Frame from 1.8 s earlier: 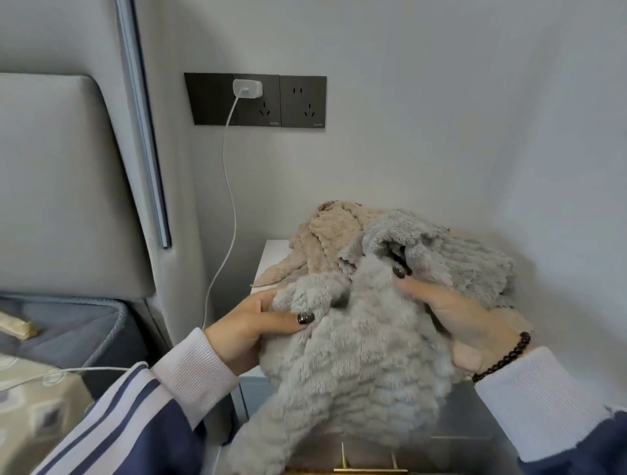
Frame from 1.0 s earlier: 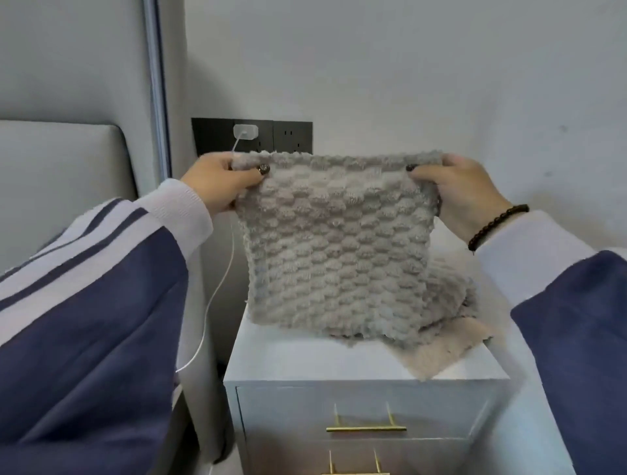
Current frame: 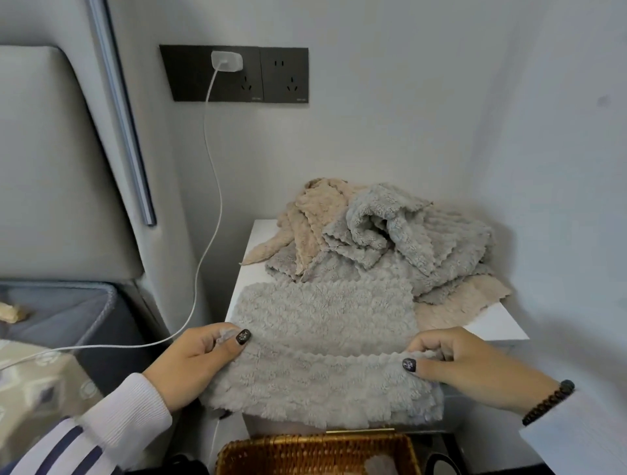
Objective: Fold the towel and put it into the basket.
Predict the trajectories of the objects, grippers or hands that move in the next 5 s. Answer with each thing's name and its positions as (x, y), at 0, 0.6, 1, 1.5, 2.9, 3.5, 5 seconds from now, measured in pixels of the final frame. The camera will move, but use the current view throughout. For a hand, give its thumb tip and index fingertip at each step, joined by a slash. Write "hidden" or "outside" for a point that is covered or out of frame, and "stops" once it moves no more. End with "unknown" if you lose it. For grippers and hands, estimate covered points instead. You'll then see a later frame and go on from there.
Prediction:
light gray textured towel: (325, 357) (318, 329) (323, 325) (328, 328) (300, 317) (291, 317) (324, 323)
left hand: (248, 336)/(249, 352) (248, 279)/(253, 295) (255, 270)/(252, 290) (267, 285)/(262, 283) (223, 275)/(225, 269) (288, 372)/(269, 286) (260, 284)/(252, 298)
right hand: (397, 360)/(404, 374) (399, 302)/(395, 310) (392, 289)/(390, 300) (383, 297)/(386, 293) (364, 262)/(375, 250) (311, 314)/(317, 274) (366, 266)/(396, 279)

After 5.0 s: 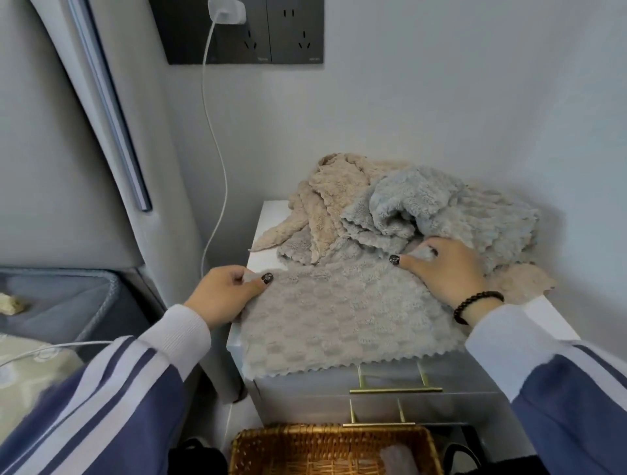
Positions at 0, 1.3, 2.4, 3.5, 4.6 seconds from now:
light gray textured towel: (343, 318) (331, 316) (365, 343) (393, 282) (356, 353)
left hand: (271, 275)/(263, 290) (303, 237)/(330, 250) (348, 316)/(328, 312) (340, 271)/(349, 262) (317, 345)/(318, 332)
right hand: (391, 254)/(425, 269) (338, 260)/(316, 255) (365, 303)/(364, 278) (439, 291)/(396, 280) (377, 367)/(387, 337)

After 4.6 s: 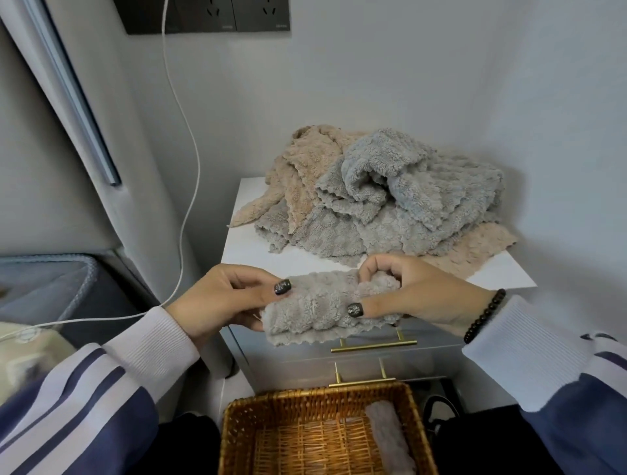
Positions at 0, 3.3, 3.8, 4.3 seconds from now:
light gray textured towel: (328, 306) (388, 445) (372, 438) (367, 436)
left hand: (288, 296)/(294, 292) (370, 428)/(375, 434) (356, 418)/(354, 421) (333, 406)/(336, 407)
right hand: (349, 317)/(359, 291) (340, 466)/(370, 447) (346, 467)/(364, 454) (359, 417)/(363, 416)

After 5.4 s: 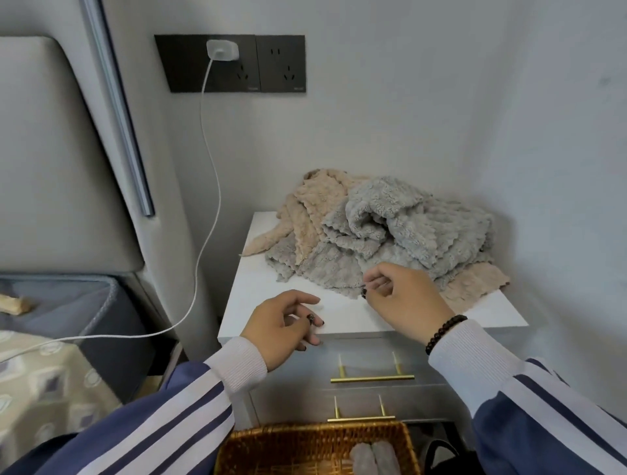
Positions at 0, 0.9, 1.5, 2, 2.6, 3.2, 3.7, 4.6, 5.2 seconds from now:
beige textured towel: (312, 204) (326, 198) (329, 198) (322, 191) (353, 75) (347, 233) (340, 275) (355, 225) (344, 172)
pile of gray and beige towels: (382, 233) (388, 214) (392, 208) (393, 191) (387, 179) stops
left hand: (300, 320)/(318, 305) (313, 219)/(306, 217) (311, 219)/(309, 221) (343, 272)/(342, 238) (333, 259)/(348, 236) (336, 257)/(321, 210) (268, 207)/(271, 239) (248, 190)/(244, 216) (219, 125)/(222, 115)
right hand: (369, 287)/(360, 281) (356, 250)/(391, 208) (375, 258)/(394, 219) (340, 202)/(342, 199) (378, 39)/(386, 43) (371, 204)/(350, 219) (392, 252)/(384, 243) (490, 150)/(464, 146) (480, 99)/(473, 92)

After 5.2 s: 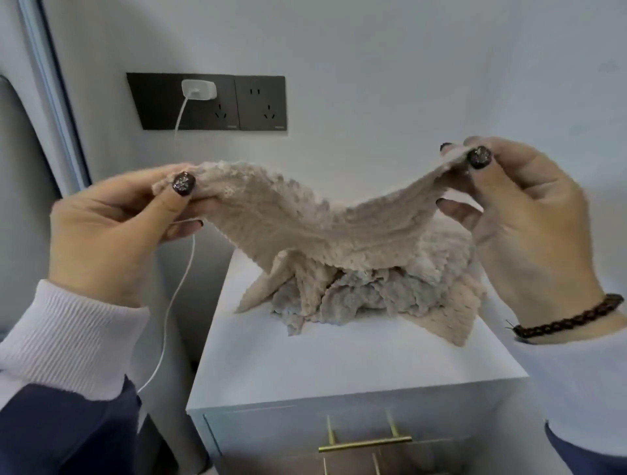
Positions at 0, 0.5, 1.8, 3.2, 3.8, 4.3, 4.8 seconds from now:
beige textured towel: (328, 225) (325, 392) (315, 372) (302, 369) (304, 365) (301, 362) (296, 364)
left hand: (185, 182)/(191, 167) (203, 455)/(228, 424) (207, 399)/(186, 409) (207, 325)/(211, 333) (223, 312)/(216, 307) (292, 383)/(294, 331) (271, 376)/(266, 320)
right hand: (473, 157)/(465, 149) (445, 433)/(439, 432) (479, 417)/(449, 387) (379, 308)/(375, 315) (375, 306)/(376, 316) (332, 326)/(321, 302) (311, 364)/(325, 313)

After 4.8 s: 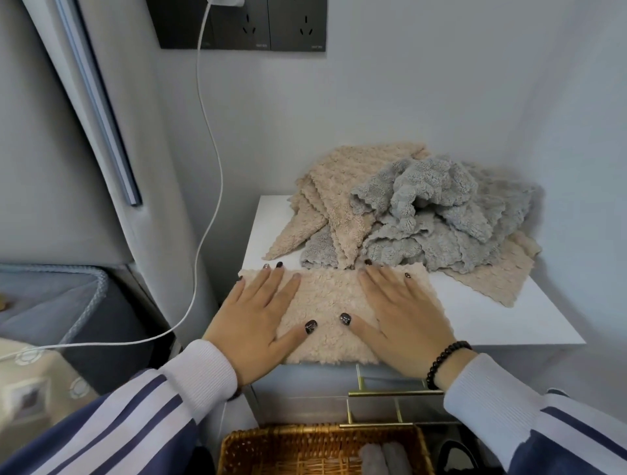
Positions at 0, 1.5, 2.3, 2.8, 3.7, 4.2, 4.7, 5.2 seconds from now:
beige textured towel: (331, 313) (350, 311) (351, 311) (362, 313) (374, 310) (325, 324) (312, 319) (314, 315)
left hand: (308, 324)/(300, 268) (269, 262)/(258, 251) (307, 307)/(288, 260) (353, 326)/(348, 271) (358, 318)/(359, 284) (270, 295)/(278, 286) (291, 317)/(274, 307) (272, 291)/(265, 271)
right hand: (348, 315)/(361, 265) (426, 258)/(435, 254) (395, 303)/(414, 262) (418, 287)/(430, 287) (406, 226)/(410, 212) (296, 268)/(296, 255) (295, 258)/(289, 244) (320, 266)/(330, 264)

